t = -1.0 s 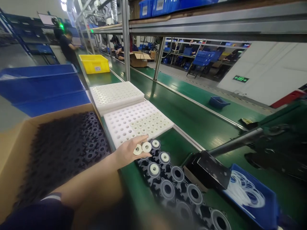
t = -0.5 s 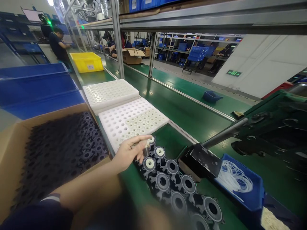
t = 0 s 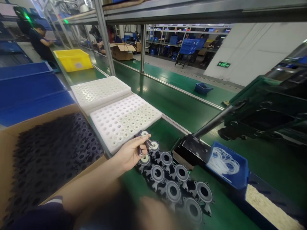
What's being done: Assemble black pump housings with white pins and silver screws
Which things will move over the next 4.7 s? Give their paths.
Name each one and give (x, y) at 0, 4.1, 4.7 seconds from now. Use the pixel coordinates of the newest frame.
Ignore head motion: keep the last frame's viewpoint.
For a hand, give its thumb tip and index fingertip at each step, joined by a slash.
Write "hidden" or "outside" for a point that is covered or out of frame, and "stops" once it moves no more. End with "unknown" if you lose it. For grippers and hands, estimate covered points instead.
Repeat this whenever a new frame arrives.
bunch of white-capped cylindrical rotors: (145, 146) (154, 141) (186, 173)
left hand: (146, 136)/(148, 135) (162, 144)/(158, 140) (193, 182)/(199, 168)

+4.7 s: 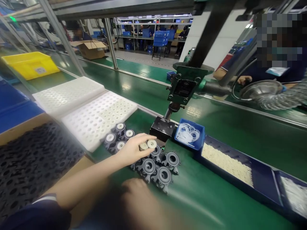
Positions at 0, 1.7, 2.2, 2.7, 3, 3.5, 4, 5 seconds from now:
pair of white-capped cylindrical rotors: hidden (96, 108) (99, 109) (116, 127) (123, 133) (118, 159) (91, 165) (77, 159)
left hand: (153, 150)/(157, 138) (97, 107)/(98, 107) (101, 107)/(99, 109) (113, 116)/(116, 120) (122, 123)/(122, 124) (120, 153)/(116, 156) (90, 157)/(88, 164) (84, 156)/(79, 158)

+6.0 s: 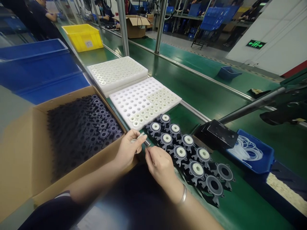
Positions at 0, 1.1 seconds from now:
pair of white-capped cylindrical rotors: (142, 140) (178, 144)
left hand: (145, 136)/(140, 138) (181, 141)/(178, 139)
right hand: (147, 152)/(147, 161) (160, 184)/(159, 184)

